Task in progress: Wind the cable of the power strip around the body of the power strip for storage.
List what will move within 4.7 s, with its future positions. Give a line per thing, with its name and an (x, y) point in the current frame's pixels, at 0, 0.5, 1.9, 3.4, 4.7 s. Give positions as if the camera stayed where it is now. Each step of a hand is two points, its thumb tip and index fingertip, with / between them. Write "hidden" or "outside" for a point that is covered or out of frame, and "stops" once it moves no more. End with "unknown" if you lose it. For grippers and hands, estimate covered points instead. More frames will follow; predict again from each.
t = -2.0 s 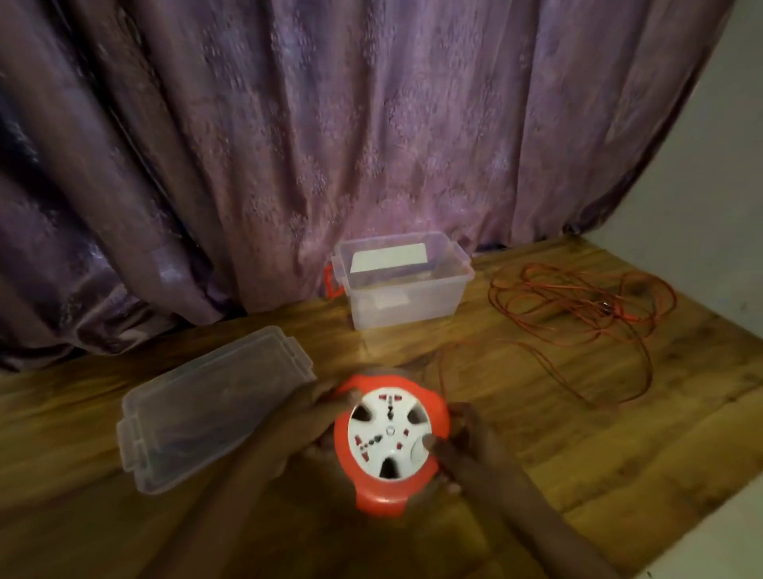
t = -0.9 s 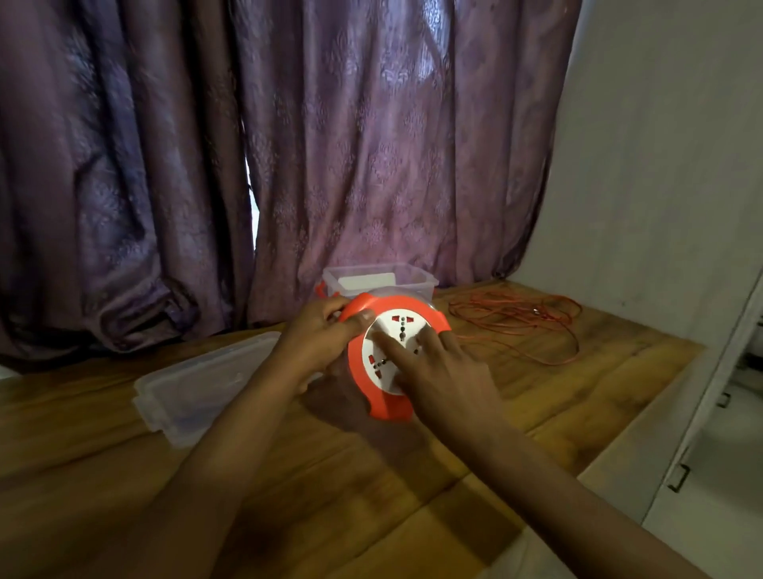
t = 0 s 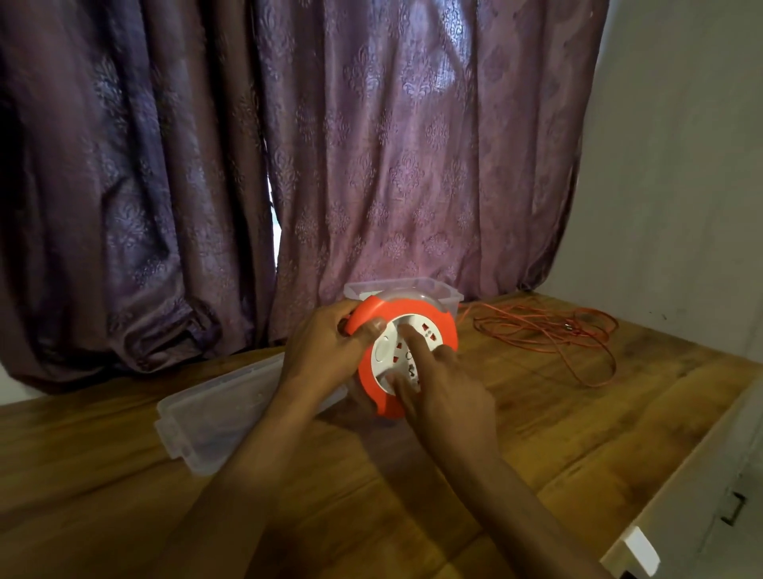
orange and white power strip reel with cable: (403, 351) (399, 342) (388, 328) (412, 333) (394, 333)
left hand: (381, 318)/(378, 309) (375, 315)/(368, 302) (364, 319)/(358, 303) (386, 326)/(371, 305) (368, 320)/(358, 311)
right hand: (390, 371)/(403, 318) (405, 351)/(410, 351) (388, 353)/(382, 305) (397, 345)/(426, 308) (403, 359)/(402, 312)

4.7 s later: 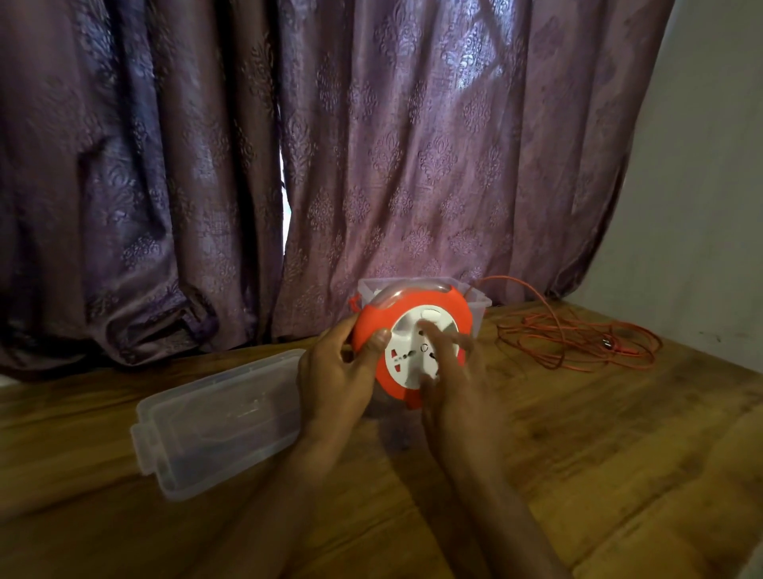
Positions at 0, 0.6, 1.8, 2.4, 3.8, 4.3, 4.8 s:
orange and white power strip reel with cable: (416, 343) (423, 361) (414, 356) (428, 357) (421, 361) (400, 358) (419, 360)
left hand: (387, 325)/(374, 312) (403, 346)/(384, 332) (384, 338)/(374, 328) (402, 344)/(384, 323) (399, 346)/(379, 323) (371, 333)/(363, 325) (388, 339)/(374, 319)
right hand: (424, 373)/(428, 317) (420, 361)/(450, 338) (418, 370)/(441, 327) (414, 363)/(448, 329) (418, 362)/(447, 339) (397, 411)/(383, 344) (407, 385)/(421, 333)

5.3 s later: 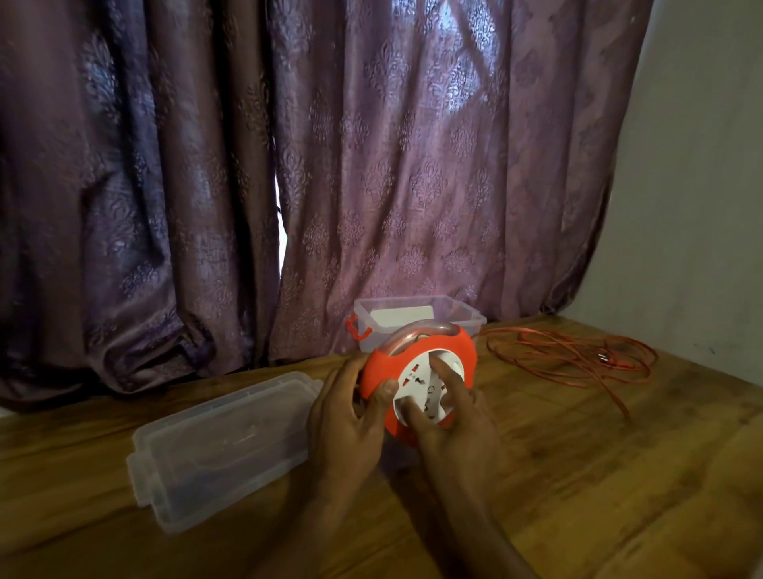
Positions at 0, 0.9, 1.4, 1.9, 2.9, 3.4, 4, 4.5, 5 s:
orange and white power strip reel with cable: (422, 380) (405, 377) (395, 372) (404, 369) (411, 370) (395, 370) (413, 377) (391, 367) (409, 374)
left hand: (392, 378)/(376, 355) (376, 387)/(362, 371) (365, 377)/(353, 364) (372, 376)/(361, 361) (373, 369)/(360, 347) (361, 365)/(349, 351) (379, 367)/(368, 352) (355, 353)/(346, 342) (374, 358)/(365, 342)
right hand: (402, 401)/(432, 355) (404, 372)/(425, 357) unknown

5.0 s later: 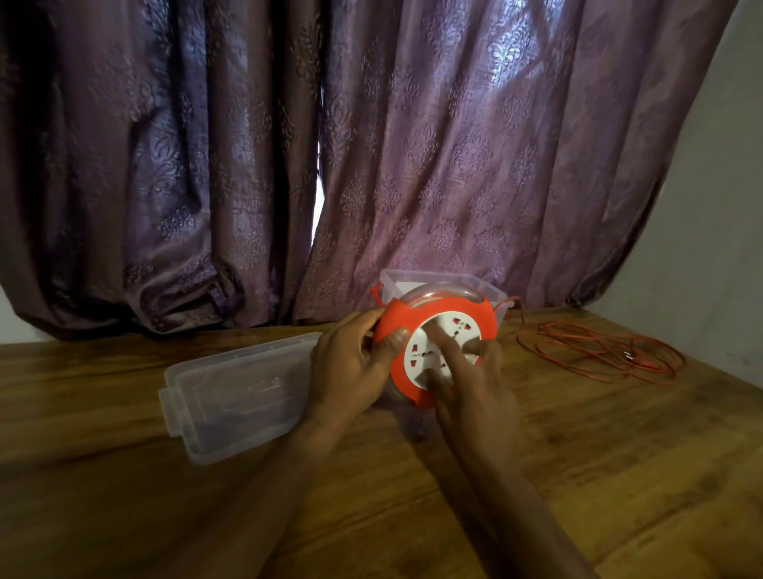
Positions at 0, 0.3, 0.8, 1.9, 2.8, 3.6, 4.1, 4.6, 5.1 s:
orange and white power strip reel with cable: (439, 344) (438, 346) (438, 342) (447, 349) (440, 342) (430, 337) (442, 349) (423, 340) (434, 347)
left hand: (407, 324)/(396, 308) (406, 323)/(398, 313) (407, 328)/(394, 313) (417, 334)/(405, 316) (411, 320)/(400, 303) (398, 310)/(386, 294) (416, 329)/(401, 305) (392, 310)/(383, 298) (401, 320)/(394, 307)
right hand: (424, 372)/(432, 319) (432, 355)/(454, 319) (417, 359)/(453, 317) (423, 364)/(473, 345) (430, 370)/(435, 315) (441, 395)/(407, 328) (433, 353)/(463, 326) (441, 392)/(405, 325) (415, 365)/(434, 317)

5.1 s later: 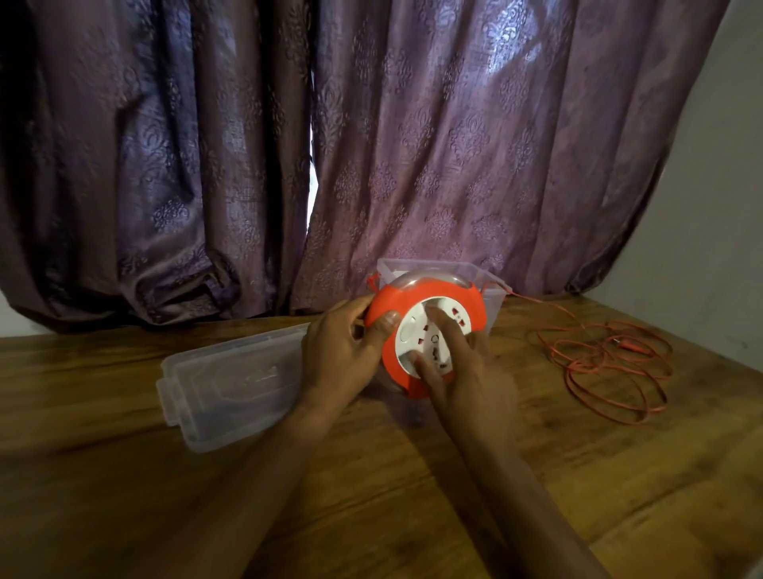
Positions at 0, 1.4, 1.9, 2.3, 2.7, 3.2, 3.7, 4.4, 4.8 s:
orange and white power strip reel with cable: (429, 333) (428, 331) (438, 338) (434, 337) (424, 325) (435, 331) (444, 340) (422, 328) (432, 334)
left hand: (396, 306)/(389, 294) (396, 304)/(389, 300) (409, 315)/(397, 294) (406, 313)/(394, 297) (393, 300)/(383, 289) (407, 305)/(395, 284) (415, 318)/(403, 292) (393, 301)/(384, 293) (405, 307)/(392, 293)
right hand: (411, 352)/(429, 303) (419, 355)/(425, 303) (420, 344)/(457, 314) (433, 341)/(456, 326) (434, 378)/(406, 310) (415, 353)/(441, 303) (441, 335)/(466, 329) (427, 366)/(411, 308) (415, 351)/(439, 306)

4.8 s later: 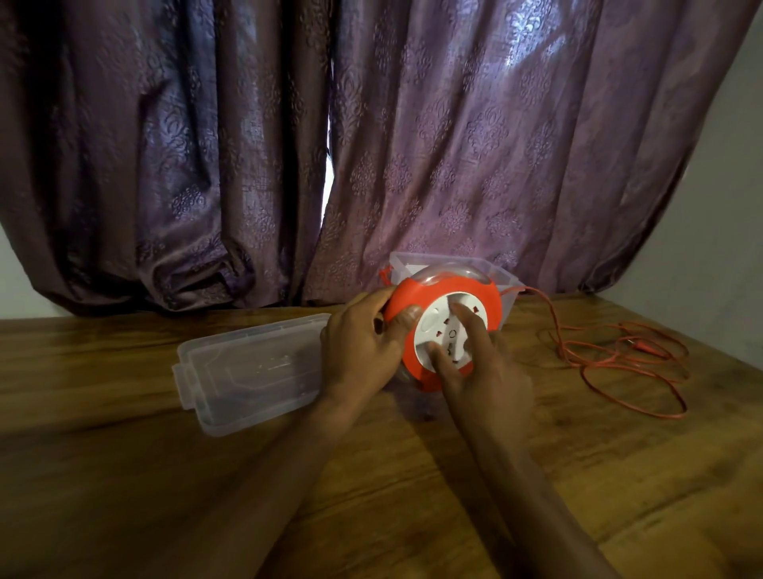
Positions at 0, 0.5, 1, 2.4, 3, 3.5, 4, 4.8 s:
orange and white power strip reel with cable: (446, 328) (454, 333) (435, 320) (433, 318) (444, 326) (449, 332) (440, 323) (450, 334)
left hand: (420, 300)/(407, 286) (431, 311)/(414, 285) (406, 294)/(393, 285) (405, 291)/(388, 274) (416, 298)/(405, 289) (423, 306)/(406, 287) (411, 294)/(401, 279) (425, 309)/(411, 286)
right hand: (428, 345)/(454, 300) (451, 330)/(476, 325) (440, 364)/(424, 300) (442, 364)/(420, 303) (435, 340)/(446, 296) (452, 332)/(471, 319) (445, 365)/(425, 298) (451, 334)/(471, 324)

